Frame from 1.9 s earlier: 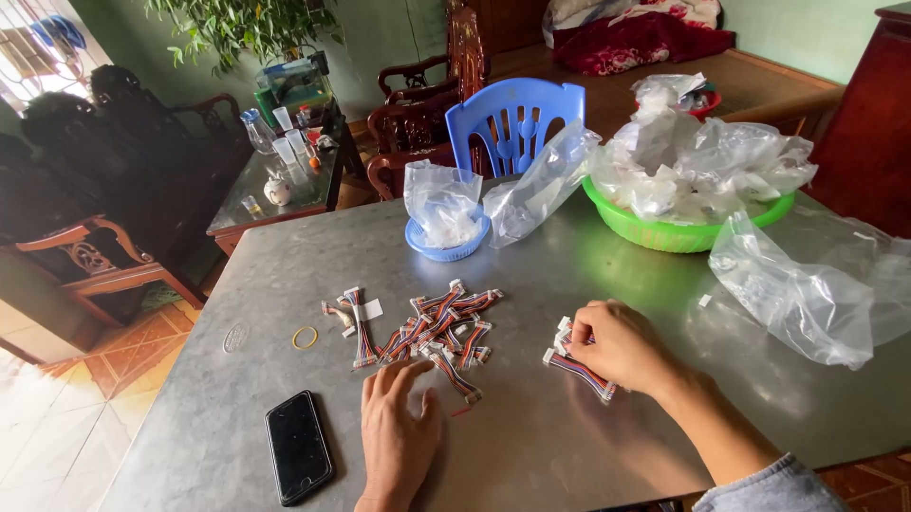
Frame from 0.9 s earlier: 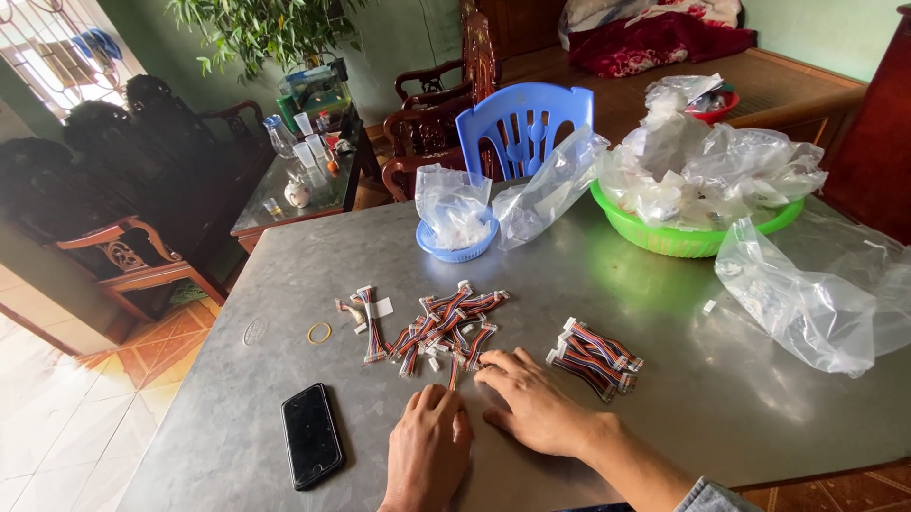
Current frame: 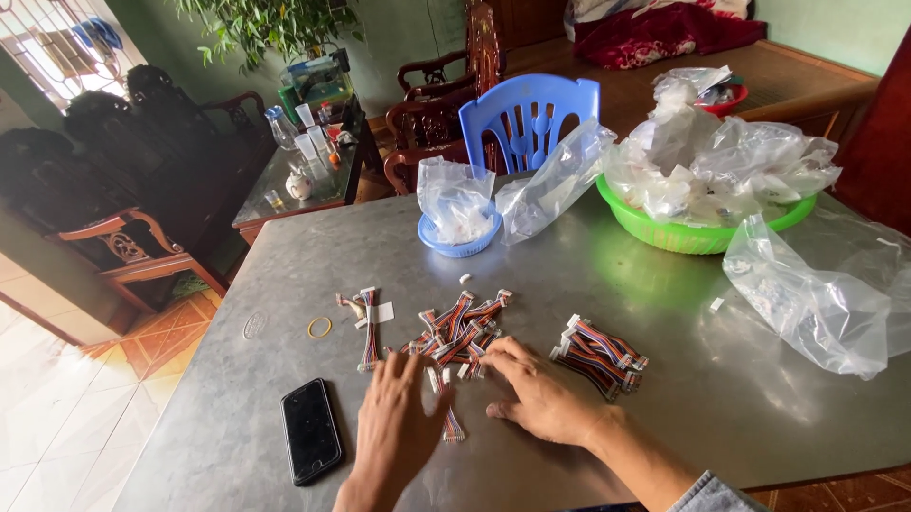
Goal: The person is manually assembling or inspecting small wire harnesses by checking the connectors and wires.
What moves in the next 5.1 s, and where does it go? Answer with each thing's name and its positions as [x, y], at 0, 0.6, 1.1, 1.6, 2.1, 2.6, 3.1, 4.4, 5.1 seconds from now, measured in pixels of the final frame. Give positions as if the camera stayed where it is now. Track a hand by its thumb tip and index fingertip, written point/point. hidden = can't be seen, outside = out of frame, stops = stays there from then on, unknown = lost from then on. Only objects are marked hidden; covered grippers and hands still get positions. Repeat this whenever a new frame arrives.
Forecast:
multicolored wire harness: [450, 418] [447, 390] [447, 383] [450, 373] [467, 392] [476, 399] [448, 382] [498, 341] [478, 365]
left hand: [452, 390]/[433, 370] [436, 410]/[435, 414] [457, 394]/[442, 380] [480, 402]/[459, 382] [498, 420]/[481, 384] [511, 428]/[504, 393] [486, 399]/[483, 405] [447, 392]/[453, 383] [457, 400]/[459, 401]
right hand: [490, 413]/[481, 363] [489, 412]/[484, 373] [491, 409]/[487, 370] [471, 396]/[472, 404] [478, 384]/[483, 387] [481, 375]/[491, 380] [472, 392]/[478, 387] [514, 326]/[515, 331] [486, 367]/[489, 372]

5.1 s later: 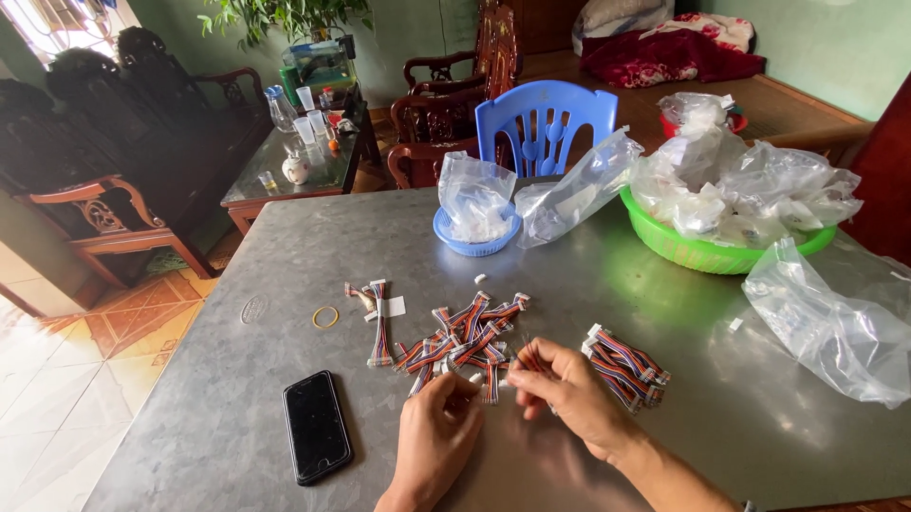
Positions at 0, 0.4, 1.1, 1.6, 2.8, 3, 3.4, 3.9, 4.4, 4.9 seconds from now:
small white plastic connector: [475, 378] [478, 377] [483, 373] [490, 375] [494, 382] stops
left hand: [475, 403]/[478, 405] [486, 403]/[500, 399] [482, 381]/[482, 365] [483, 384]/[490, 363] [493, 387]/[491, 391] [493, 387]/[492, 396] [495, 397]/[493, 374] [493, 394]/[495, 372] [494, 394]/[496, 371] [498, 393]/[493, 382]
right hand: [512, 372]/[513, 377] [509, 375]/[505, 381] [516, 391]/[513, 397] [518, 389]/[517, 398] [505, 388]/[511, 395] [505, 389]/[512, 396] [514, 389]/[517, 393] [514, 389]/[520, 394] [512, 387]/[511, 392] [504, 394]/[508, 395]

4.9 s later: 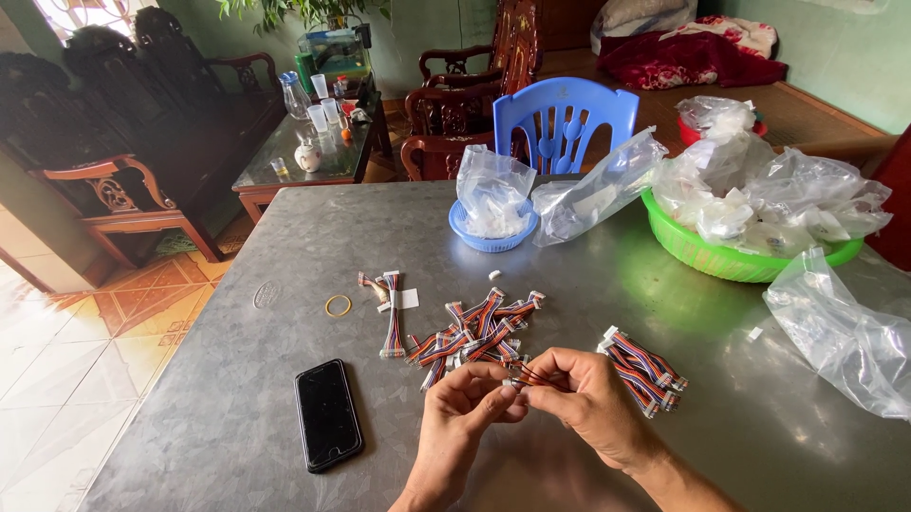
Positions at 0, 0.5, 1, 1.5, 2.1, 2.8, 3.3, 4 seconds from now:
right hand: [519, 391]/[523, 393] [523, 386]/[530, 389] [533, 389]/[547, 394] [534, 391]/[549, 396] [528, 385]/[534, 392] [522, 393]/[527, 393] [536, 388]/[550, 393] [531, 390]/[545, 397]

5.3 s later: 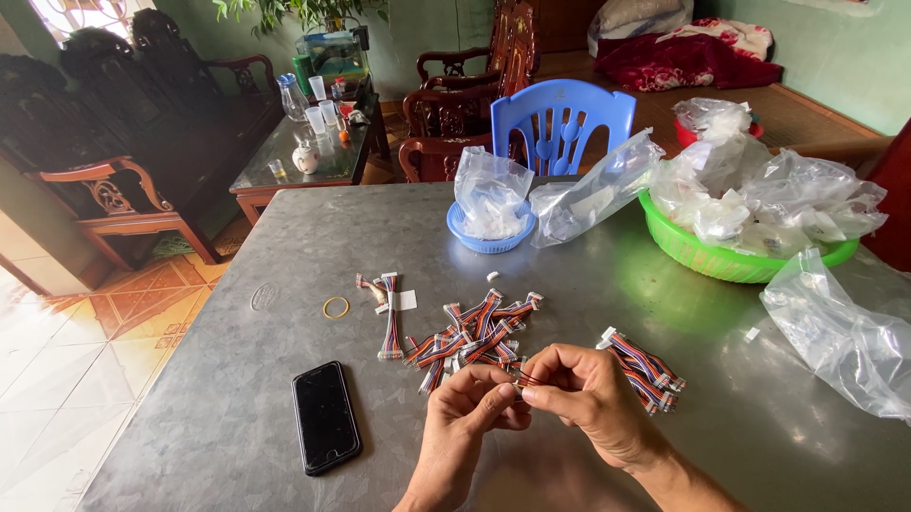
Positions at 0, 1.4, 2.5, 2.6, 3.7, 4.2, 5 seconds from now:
left hand: [513, 386]/[512, 392] [511, 398]/[513, 378] [514, 395]/[513, 374] [515, 395]/[516, 374] [509, 383]/[512, 389] [516, 398]/[515, 374] [516, 396]/[519, 373]

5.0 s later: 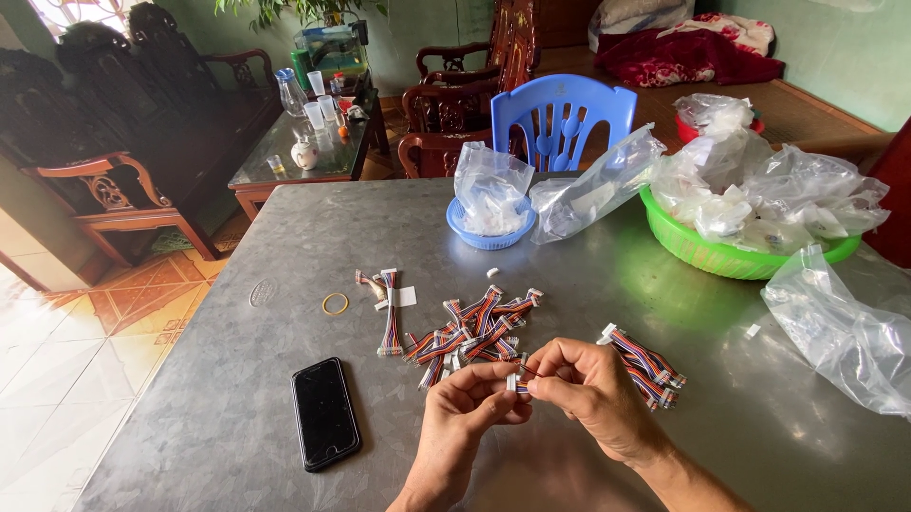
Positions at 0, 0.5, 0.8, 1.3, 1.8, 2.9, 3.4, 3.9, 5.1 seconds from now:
left hand: [515, 393]/[518, 370] [515, 393]/[515, 372] [513, 394]/[514, 374] [507, 379]/[511, 389] [507, 387]/[516, 373] [507, 385]/[516, 376] [508, 380]/[513, 384] [510, 385]/[517, 376] [510, 387]/[521, 382]
right hand: [530, 385]/[546, 395] [527, 383]/[536, 392] [529, 390]/[535, 392] [522, 387]/[533, 394] [535, 384]/[549, 393] [525, 385]/[533, 381] [524, 383]/[531, 391] [537, 383]/[547, 394] [521, 385]/[532, 395]

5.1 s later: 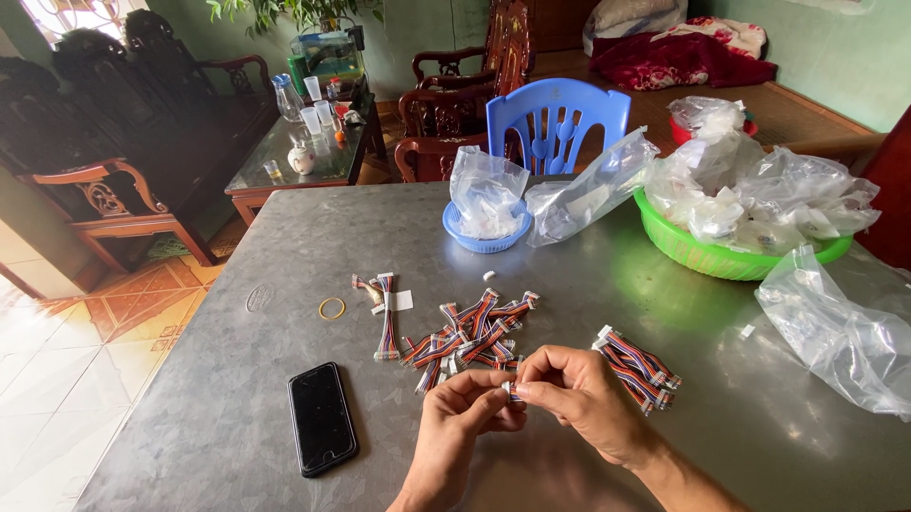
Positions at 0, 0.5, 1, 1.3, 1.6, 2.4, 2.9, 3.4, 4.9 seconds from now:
multicolored wire harness: [517, 391] [525, 386] [621, 380] [620, 385] [637, 378] stops
small white plastic connector: [507, 388] [514, 381] [585, 362] [584, 363] [589, 359] hidden hidden hidden hidden
multicolored wire harness: hidden hidden [498, 379] [498, 379] [498, 379] [501, 380] [518, 374] [512, 384] [534, 389]
left hand: [505, 390]/[516, 385] [498, 386]/[504, 377] [435, 382]/[443, 355] [482, 395]/[494, 373] [502, 408]/[498, 383] [487, 383]/[489, 371] [517, 393]/[517, 404] [510, 395]/[516, 399] [536, 416]/[523, 424]
right hand: [517, 388]/[528, 397] [516, 393]/[529, 406] [603, 338]/[623, 352] [585, 346]/[596, 344] [525, 396]/[508, 386] [524, 379]/[522, 380] [516, 373]/[511, 380] [513, 376]/[516, 380] [530, 357]/[546, 377]

